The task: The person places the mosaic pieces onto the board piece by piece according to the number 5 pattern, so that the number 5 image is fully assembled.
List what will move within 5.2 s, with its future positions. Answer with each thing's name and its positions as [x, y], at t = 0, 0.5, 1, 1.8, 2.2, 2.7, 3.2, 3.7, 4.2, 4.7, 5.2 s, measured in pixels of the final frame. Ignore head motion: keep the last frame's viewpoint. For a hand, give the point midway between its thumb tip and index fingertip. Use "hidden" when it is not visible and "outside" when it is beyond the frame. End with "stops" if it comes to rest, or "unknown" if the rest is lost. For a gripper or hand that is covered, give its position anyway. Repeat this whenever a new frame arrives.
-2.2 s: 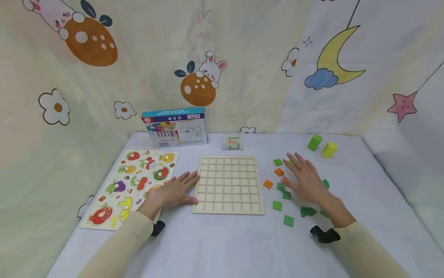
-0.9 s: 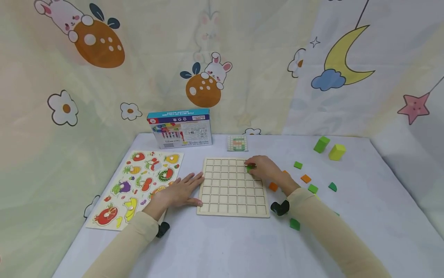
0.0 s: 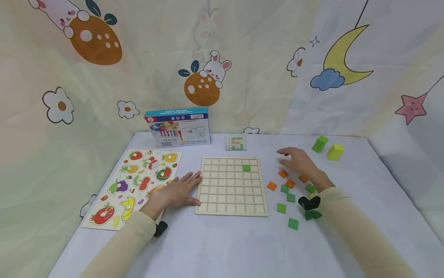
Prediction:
light green square tile: [297, 164] [297, 164] [292, 165] [239, 167] stops
light green square tile: [310, 188] [310, 188] [310, 188] [310, 188] [310, 188] [310, 188] [310, 188] [311, 188] [280, 170] [234, 164] [230, 167]
right hand: [281, 158] [297, 164] [289, 162] [236, 166] [236, 167] [254, 162] [304, 175] [311, 187] [279, 169] [231, 166] [227, 168]

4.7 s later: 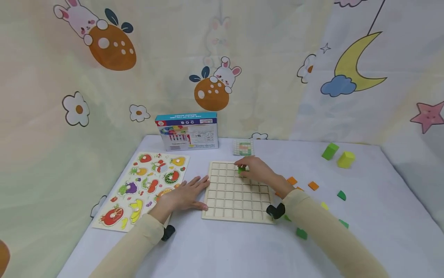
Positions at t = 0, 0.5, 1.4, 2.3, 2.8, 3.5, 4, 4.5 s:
dark green quarter-circle tile: [341, 195] [341, 195] [341, 195] [341, 195] [341, 193] [298, 171] [244, 165] [230, 172]
right hand: [239, 170] [235, 173] [255, 169] [337, 186] [341, 193] [297, 171] [243, 166] [229, 172]

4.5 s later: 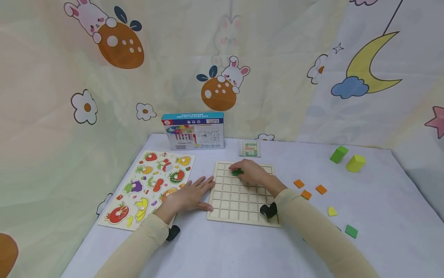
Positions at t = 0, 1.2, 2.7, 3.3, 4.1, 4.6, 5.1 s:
orange square tile: [299, 184] [299, 184] [290, 179] [243, 180] [236, 180] stops
right hand: [235, 173] [250, 171] [290, 179] [240, 180] [233, 180] [236, 180] [282, 182]

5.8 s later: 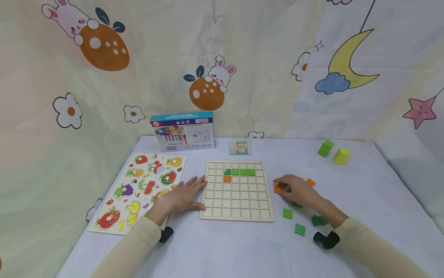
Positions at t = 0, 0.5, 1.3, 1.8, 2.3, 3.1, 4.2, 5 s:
orange square tile: [277, 188] [258, 180] [227, 184] stops
orange square tile: [310, 182] [310, 182] [310, 182] [310, 182] [310, 182] [311, 181] [242, 181] [235, 183]
right hand: [279, 189] [260, 180] [226, 185] [227, 185] [245, 180] [308, 182] [239, 181] [232, 186]

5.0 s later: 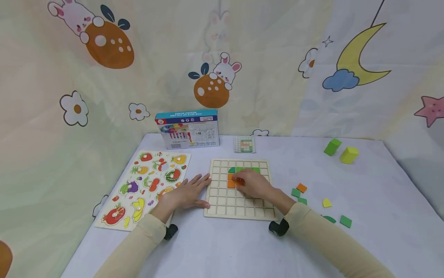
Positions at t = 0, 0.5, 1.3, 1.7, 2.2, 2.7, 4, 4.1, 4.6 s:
orange square tile: [302, 188] [302, 188] [302, 187] [303, 185] [285, 178] [251, 182] [249, 184] stops
right hand: [236, 184] [246, 182] [303, 185] [303, 185] [283, 177] [249, 181] [289, 187] [303, 191] [326, 201]

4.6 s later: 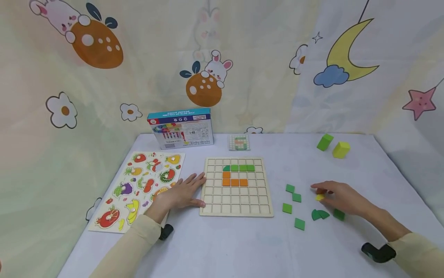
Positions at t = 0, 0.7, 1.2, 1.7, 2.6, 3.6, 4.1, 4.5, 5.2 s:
yellow quarter-circle tile: [320, 197] [318, 192] [306, 187] [257, 182] [252, 182] [252, 182] [252, 182] [252, 182] hidden
green square tile: [290, 188] [290, 188] [290, 188] [290, 188] [290, 188] [289, 187] [289, 187] [276, 183] [252, 188]
right hand: [320, 196] [318, 191] [305, 186] [256, 181] [250, 181] [290, 187] [288, 186] [274, 182] [250, 189]

